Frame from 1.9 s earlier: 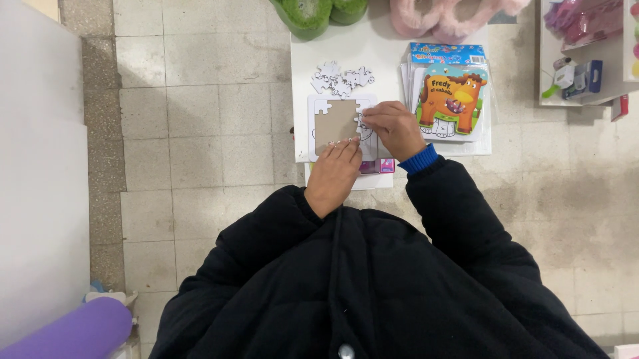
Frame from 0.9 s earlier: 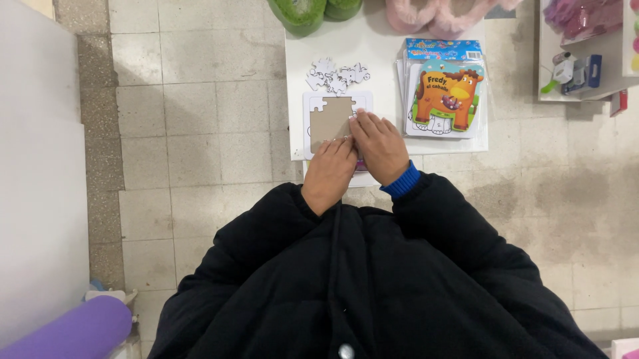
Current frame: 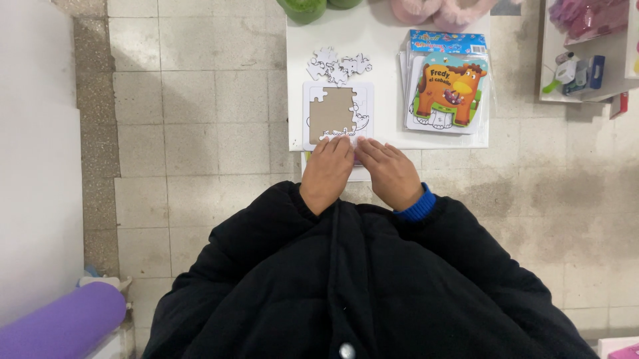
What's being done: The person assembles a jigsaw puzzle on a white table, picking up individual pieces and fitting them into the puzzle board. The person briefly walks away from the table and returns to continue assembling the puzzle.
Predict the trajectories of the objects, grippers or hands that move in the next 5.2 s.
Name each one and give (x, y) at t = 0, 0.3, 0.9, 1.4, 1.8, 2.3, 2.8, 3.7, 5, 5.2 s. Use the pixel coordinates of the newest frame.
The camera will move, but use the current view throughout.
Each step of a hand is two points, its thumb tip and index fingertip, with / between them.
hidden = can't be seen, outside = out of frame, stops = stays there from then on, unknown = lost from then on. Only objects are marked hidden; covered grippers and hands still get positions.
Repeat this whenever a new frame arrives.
white jigsaw piece: (349, 66) (349, 66) (349, 66) (349, 66) (366, 103) (355, 136) (346, 128) (354, 137) (358, 75) (360, 73)
left hand: (346, 161)/(348, 144) (343, 165)/(345, 156) (348, 165)/(346, 161) (352, 163)/(348, 158) (345, 155)/(344, 145) (355, 142)/(353, 140) (343, 132)/(340, 122) (329, 130)/(333, 124) (337, 139)/(339, 132) (337, 139)/(339, 134)
right hand: (375, 165)/(359, 146) (377, 142)/(362, 126) (381, 140)/(366, 129) (362, 105)/(362, 77) (371, 107)/(368, 99) (376, 123)/(366, 113) (391, 114)/(383, 102) (363, 135)/(358, 124) (368, 85)/(367, 69) (349, 104)/(357, 88)

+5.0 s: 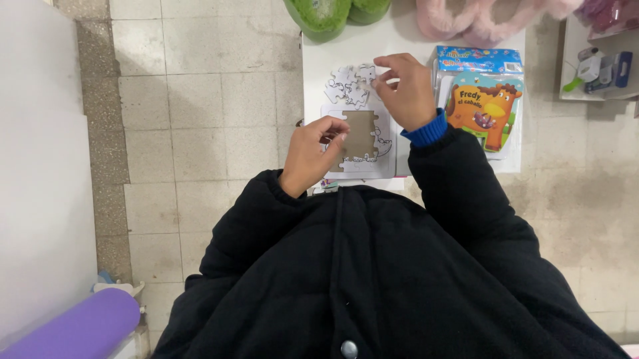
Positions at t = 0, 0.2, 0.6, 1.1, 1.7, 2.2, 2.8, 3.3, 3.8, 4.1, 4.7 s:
white jigsaw piece: (357, 91) (364, 95) (362, 88) (376, 80) hidden hidden hidden hidden hidden hidden hidden
white jigsaw piece: (333, 93) (333, 93) (333, 93) (333, 93) (333, 93) (333, 93) (346, 94) (354, 96) (357, 115) (352, 116) (348, 114)
right hand: (376, 84)/(375, 68) (356, 102)/(364, 86) (369, 88)/(370, 83) (367, 89)/(368, 74) (351, 95)/(347, 86) (351, 99)/(341, 79) (353, 103)/(339, 80) (359, 101)/(359, 87) (365, 115)/(361, 107) (359, 115)/(358, 108) (357, 117)/(353, 110)

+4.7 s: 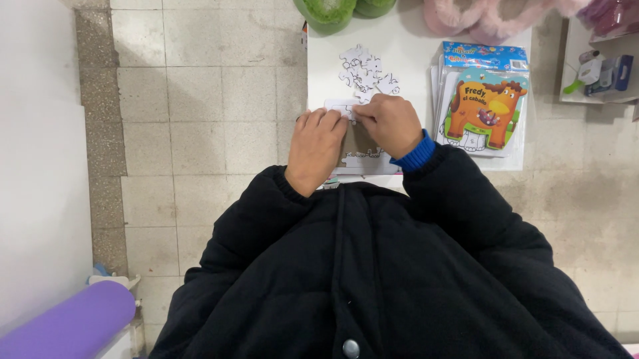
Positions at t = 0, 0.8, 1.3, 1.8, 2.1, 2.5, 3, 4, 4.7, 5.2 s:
white jigsaw piece: hidden hidden hidden hidden hidden (369, 81) (369, 81) (374, 111) (373, 116) (403, 87)
right hand: (360, 115)/(356, 108) (365, 125)/(361, 115) (360, 129)/(355, 120) (385, 121)/(369, 110) (381, 127)/(365, 119) (414, 94)/(402, 82) (404, 98)/(397, 87) (381, 108)/(372, 103) (369, 108)/(360, 100) (408, 82)/(403, 67)

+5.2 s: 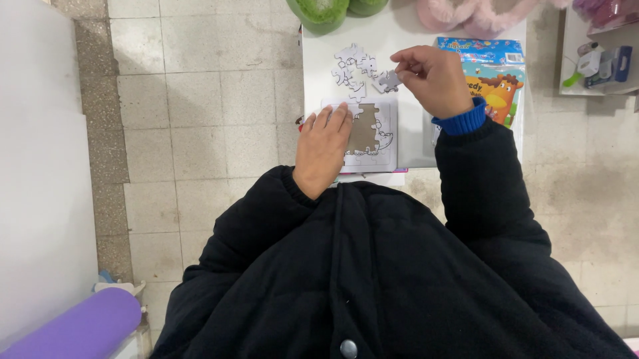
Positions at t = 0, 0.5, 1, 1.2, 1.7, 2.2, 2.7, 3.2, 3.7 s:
white jigsaw piece: (390, 80) (384, 83) (378, 73) stops
white jigsaw piece: (367, 64) (367, 64) (367, 64) (369, 60) (373, 62) (372, 107) (365, 108) stops
right hand: (401, 75)/(394, 60) (391, 76)/(385, 61) (371, 65)/(383, 47) (364, 71)/(374, 41) (380, 61)/(380, 36) (378, 99)/(371, 83) (371, 99)/(366, 85) (368, 115)/(362, 91) (369, 112)/(363, 89)

